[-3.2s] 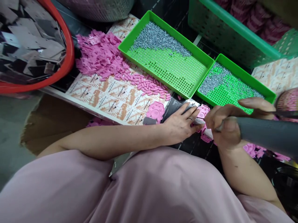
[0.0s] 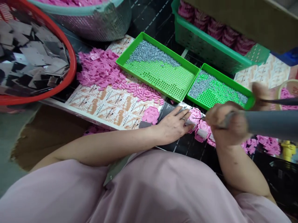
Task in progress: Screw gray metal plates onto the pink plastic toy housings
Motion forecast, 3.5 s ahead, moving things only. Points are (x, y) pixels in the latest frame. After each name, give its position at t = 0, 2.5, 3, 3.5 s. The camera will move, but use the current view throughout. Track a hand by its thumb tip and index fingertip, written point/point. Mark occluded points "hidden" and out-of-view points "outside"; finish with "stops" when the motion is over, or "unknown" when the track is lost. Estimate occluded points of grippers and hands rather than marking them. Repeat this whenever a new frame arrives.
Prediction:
gray electric screwdriver: (263, 123) hidden outside hidden
pink toy housing with dark gray plate: (150, 116) (145, 123) (188, 118) (195, 113)
left hand: (188, 128)/(192, 124) (148, 130)/(152, 121) (177, 126)/(180, 120) (178, 123)/(181, 117)

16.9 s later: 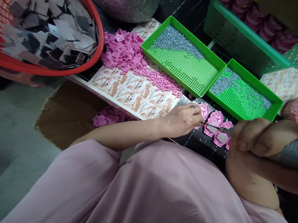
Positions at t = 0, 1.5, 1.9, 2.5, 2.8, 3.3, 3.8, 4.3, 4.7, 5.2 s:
gray electric screwdriver: hidden (266, 120) (265, 85) outside outside outside outside outside outside hidden
pink toy housing with dark gray plate: (201, 115) (200, 115) (199, 118) (200, 116) (204, 112) (203, 111) (167, 113) (159, 115) stops
pink toy housing with gray plate: (213, 123) (213, 123) (213, 123) (213, 123) (212, 122) (212, 118) (182, 119) (175, 121) stops
pink toy housing with gray plate: (223, 134) (223, 134) (223, 134) (223, 134) (223, 134) (222, 132) (191, 133) (186, 131) stops
pink toy housing with gray plate: (235, 138) (235, 138) (235, 138) (235, 138) (235, 138) (236, 139) (205, 137) (200, 136) stops
pink toy housing with gray plate: (245, 144) (245, 144) (245, 144) (245, 144) (245, 144) (246, 144) (218, 140) (212, 142) stops
pink toy housing with gray plate: hidden hidden hidden hidden (267, 164) (246, 155) (231, 148) (223, 152) stops
large light green tray of screws: (183, 56) (183, 56) (183, 56) (183, 56) (183, 56) (183, 56) (183, 56) (182, 62) (190, 62) (205, 68)
small bright green tray of screws: (244, 93) (244, 93) (244, 93) (244, 93) (244, 93) (244, 93) (244, 93) (245, 102) (256, 107) (260, 110)
left hand: (203, 123)/(200, 122) (197, 124)/(200, 121) (196, 125)/(198, 123) (194, 126)/(201, 120) (205, 134)/(218, 124) (206, 145)/(223, 137) (180, 148)/(196, 139) (176, 79)/(179, 75) (187, 82)/(188, 81) (199, 87)/(200, 85)

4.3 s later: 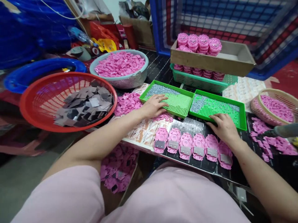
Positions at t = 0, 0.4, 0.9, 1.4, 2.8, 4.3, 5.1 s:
large light green tray of screws: (168, 98) (173, 97) (184, 97) stops
small bright green tray of screws: (218, 110) (230, 112) (233, 112) (229, 112) stops
left hand: (166, 110)/(168, 107) (175, 109)/(176, 109) (185, 110)/(185, 109) (156, 118)/(157, 117) (175, 154)/(178, 144) (176, 156)/(179, 145) (178, 155)/(181, 145)
right hand: (209, 122)/(211, 117) (220, 122)/(222, 122) (222, 124)/(224, 118) (183, 120)/(181, 117) (170, 120)/(171, 118) (165, 120)/(165, 120) (177, 123)/(177, 122)

